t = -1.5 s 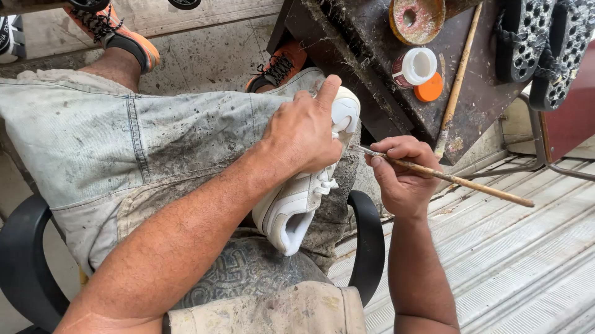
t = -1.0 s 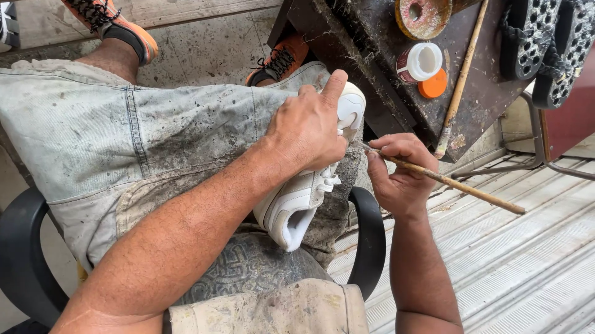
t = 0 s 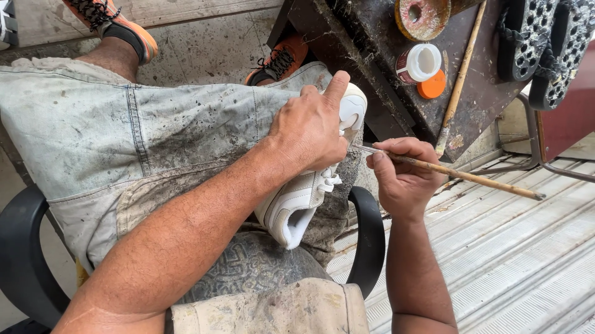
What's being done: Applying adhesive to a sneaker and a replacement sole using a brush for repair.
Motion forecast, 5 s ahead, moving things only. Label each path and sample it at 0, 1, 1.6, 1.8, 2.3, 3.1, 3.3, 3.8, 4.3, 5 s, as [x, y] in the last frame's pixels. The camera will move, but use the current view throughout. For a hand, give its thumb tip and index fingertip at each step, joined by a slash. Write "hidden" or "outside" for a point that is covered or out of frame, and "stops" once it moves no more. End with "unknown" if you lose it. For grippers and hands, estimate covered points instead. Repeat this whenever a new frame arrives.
white sneaker: [311, 177] [310, 178] [311, 177] [311, 178] [302, 202] [287, 224] [283, 224] [284, 227] [280, 225] [280, 217]
thin wooden-handled glue brush: [448, 172] [436, 185] [434, 189] [430, 186] [411, 152] [400, 176] [388, 190] [382, 214] [375, 186] [357, 186]
left hand: [332, 134]/[341, 72] [334, 135]/[342, 74] [334, 135]/[343, 74] [334, 136]/[343, 75] [337, 175]/[320, 102] [319, 204]/[290, 116] [309, 204]/[285, 115] [314, 213]/[287, 116] [307, 212]/[288, 123] [299, 209]/[282, 117]
right hand: [379, 152]/[394, 152] [368, 147]/[379, 153] [367, 147]/[376, 153] [364, 149]/[371, 157] [360, 167]/[353, 148] [325, 195]/[334, 164] [317, 205]/[328, 164] [322, 210]/[336, 169] [318, 195]/[329, 168] [309, 223]/[310, 171]

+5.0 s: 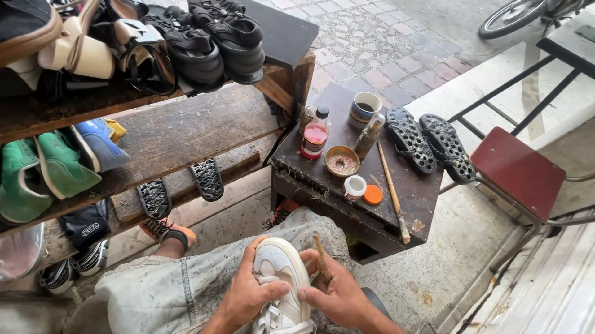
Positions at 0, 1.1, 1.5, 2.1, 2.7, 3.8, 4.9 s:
white sneaker: [282, 299] [297, 233] [306, 257] [297, 261] [309, 275] stops
thin wooden-handled glue brush: [322, 260] [340, 228] [342, 233] [344, 228] [352, 220] [390, 173] [403, 193]
left hand: [290, 286]/[271, 238] [299, 300]/[301, 253] [296, 280]/[289, 248] [317, 282]/[291, 227] [317, 254]/[303, 227] [316, 265]/[309, 233] [316, 259]/[306, 230]
right hand: [296, 291]/[293, 262] [327, 254]/[308, 244] [349, 246]/[317, 274] [328, 245]/[307, 242] [333, 232]/[318, 227] [367, 180]/[366, 175] [384, 181]/[388, 188]

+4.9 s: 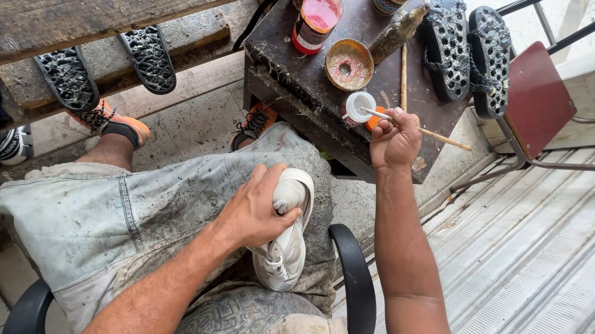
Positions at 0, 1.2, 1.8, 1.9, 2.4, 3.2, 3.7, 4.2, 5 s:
thin wooden-handled glue brush: [418, 129] [382, 235] [376, 233] [378, 232] [358, 264] [379, 257] [355, 260] [342, 269] [377, 243]
right hand: [398, 108]/[401, 119] [332, 213]/[346, 214] [323, 207]/[333, 211] [324, 206]/[334, 211] [315, 222]/[321, 227] [328, 223]/[337, 230] [317, 214]/[315, 225] [315, 213]/[313, 220] [322, 212]/[325, 218]

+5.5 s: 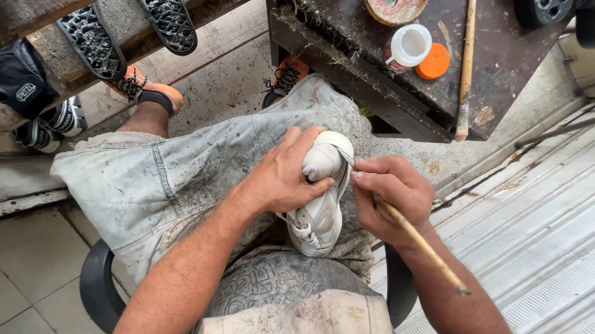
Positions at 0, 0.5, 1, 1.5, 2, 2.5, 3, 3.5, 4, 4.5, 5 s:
white sneaker: [321, 199] [314, 201] [311, 199] [312, 202] [306, 202] [306, 203] [303, 200] [307, 197] [310, 194] stops
thin wooden-handled glue brush: [405, 225] [531, 54] [513, 30] [489, 59] [469, 181] [390, 193] [367, 226] [379, 224] [406, 201] [403, 197] [387, 199]
left hand: [330, 181]/[326, 134] [326, 181]/[320, 128] [328, 175]/[315, 126] [331, 175]/[318, 130] [325, 176]/[314, 130] [323, 172]/[312, 135] [319, 174]/[309, 133] [322, 171]/[316, 124] [318, 174]/[323, 127] [317, 178]/[323, 128] [326, 178]/[325, 129]
right hand: [352, 175]/[356, 184] [458, 50]/[462, 50] [453, 35]/[466, 27] [462, 44]/[469, 53] [407, 175]/[407, 170] [345, 162]/[338, 172] [344, 180]/[338, 192] [341, 184]/[341, 192] [350, 171]/[355, 184] [354, 166]/[353, 180] [352, 164]/[349, 175]

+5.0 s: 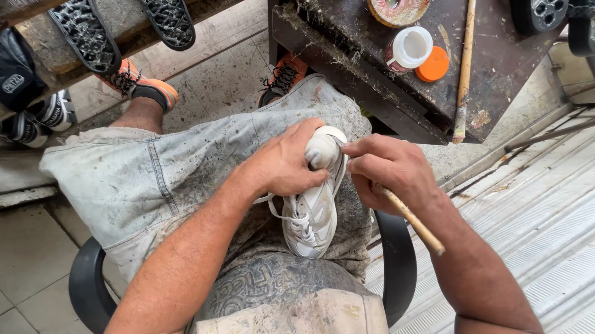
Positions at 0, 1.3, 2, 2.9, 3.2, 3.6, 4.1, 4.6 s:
white sneaker: [313, 195] [307, 200] [308, 199] [306, 198] [302, 201] stops
thin wooden-handled glue brush: [390, 197] [491, 36] [492, 45] [491, 78] [450, 166] [404, 174] [405, 162] [396, 182]
left hand: [328, 175]/[326, 127] [330, 169]/[317, 125] [330, 168]/[317, 124] [330, 169]/[316, 129] [324, 181]/[314, 131] stops
right hand: [355, 161]/[353, 172] [443, 42]/[448, 34] [468, 38]/[478, 36] [483, 65]/[482, 83] [397, 178]/[419, 163] [346, 178]/[352, 171] [349, 164]/[349, 162] [335, 166]/[349, 175]

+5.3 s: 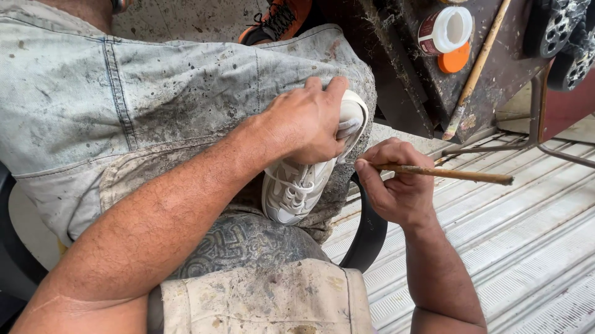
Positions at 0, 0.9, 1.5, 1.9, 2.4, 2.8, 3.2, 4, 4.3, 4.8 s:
white sneaker: [307, 167] [311, 162] [317, 160] [315, 158] [317, 163] [319, 161] [315, 156] stops
thin wooden-handled glue brush: [430, 172] [419, 195] [576, 116] [523, 50] [538, 63] [532, 95] [451, 191] [425, 172] [426, 187] [413, 194]
left hand: [341, 142]/[337, 95] [337, 145]/[342, 89] [329, 142]/[344, 93] [324, 140]/[342, 85] [327, 143]/[345, 89] [337, 142]/[348, 90] [325, 141]/[342, 89] stops
right hand: [357, 156]/[373, 165] [370, 146]/[375, 162] [507, 76]/[517, 86] [484, 35]/[489, 30] [501, 51]/[520, 46] [526, 75]/[529, 84] [389, 156]/[402, 160] [380, 121]/[383, 134] [376, 140]/[381, 151] [366, 154]/[364, 167]

